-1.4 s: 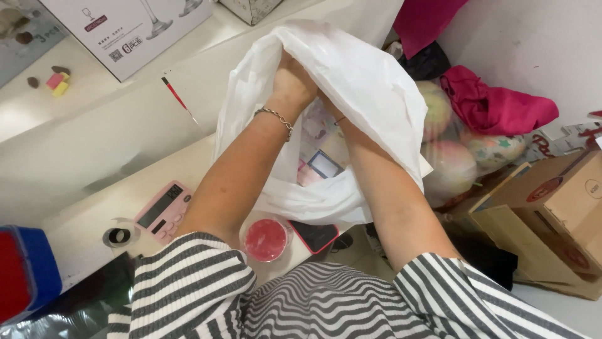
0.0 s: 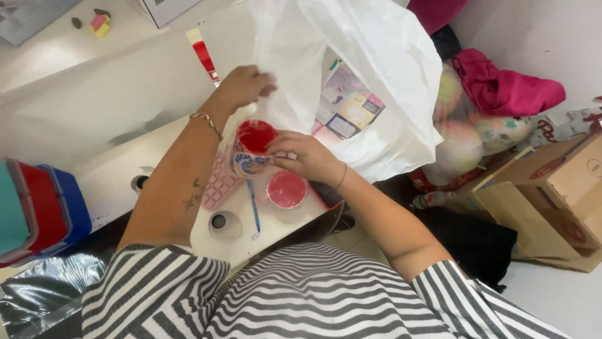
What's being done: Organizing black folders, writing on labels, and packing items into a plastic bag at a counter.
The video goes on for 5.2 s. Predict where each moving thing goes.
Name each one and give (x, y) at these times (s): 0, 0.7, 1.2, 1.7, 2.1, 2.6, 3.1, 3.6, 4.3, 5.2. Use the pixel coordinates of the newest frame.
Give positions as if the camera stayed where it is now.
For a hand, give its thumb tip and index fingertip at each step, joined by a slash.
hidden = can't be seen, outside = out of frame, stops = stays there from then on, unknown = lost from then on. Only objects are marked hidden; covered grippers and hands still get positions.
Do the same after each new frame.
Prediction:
white plastic bag: (353, 89) (391, 82) (399, 67) (382, 77) (405, 80) (409, 102) (390, 97) (391, 95) (379, 93) (379, 93)
red patterned mug: (253, 147) (276, 143) (276, 143) (276, 143) (276, 143) (276, 143) (276, 143) (276, 143) (272, 137) (265, 141)
green-lined mug in clear wrap: hidden (384, 50) (376, 53) (386, 77) (398, 165) (364, 141) (219, 112) (229, 114) stops
pink mug in clear wrap: (286, 191) (286, 191) (286, 191) (286, 191) (286, 191) (286, 191) (286, 191) (286, 191) (289, 178) (283, 182)
black folder in clear sleeve: (52, 297) (52, 297) (52, 297) (52, 297) (52, 297) (52, 297) (52, 297) (52, 297) (52, 297) outside
left hand: (272, 78)/(267, 85) (342, 51)/(334, 68) (348, 54)/(355, 58) (343, 75)/(332, 51) (408, 27)/outside (364, 105)/(363, 94) (246, 122)/(206, 85) (242, 127)/(223, 90) (273, 154)/(271, 144) (55, 335)/outside
right hand: (270, 159)/(266, 154) (380, 74)/(384, 69) (379, 52)/(387, 58) (410, 96)/(408, 97) (426, 176)/(422, 181) (395, 162)/(397, 170) (326, 157)/(325, 144) (338, 137)/(333, 134) (291, 197)/(295, 186) (165, 271)/(185, 233)

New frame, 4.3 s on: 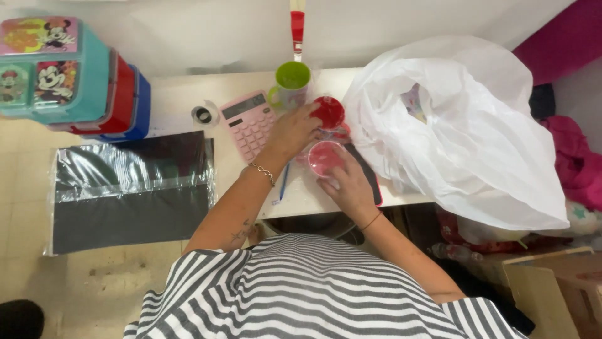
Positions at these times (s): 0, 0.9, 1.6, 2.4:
black folder in clear sleeve: (130, 191) (50, 199) outside outside
left hand: (318, 134)/(320, 124) (80, 206)/(64, 211) (39, 255)/(61, 228) outside
right hand: (319, 178)/(327, 170) (186, 192)/(215, 169) (171, 184)/(177, 188) (181, 167)/(199, 136)

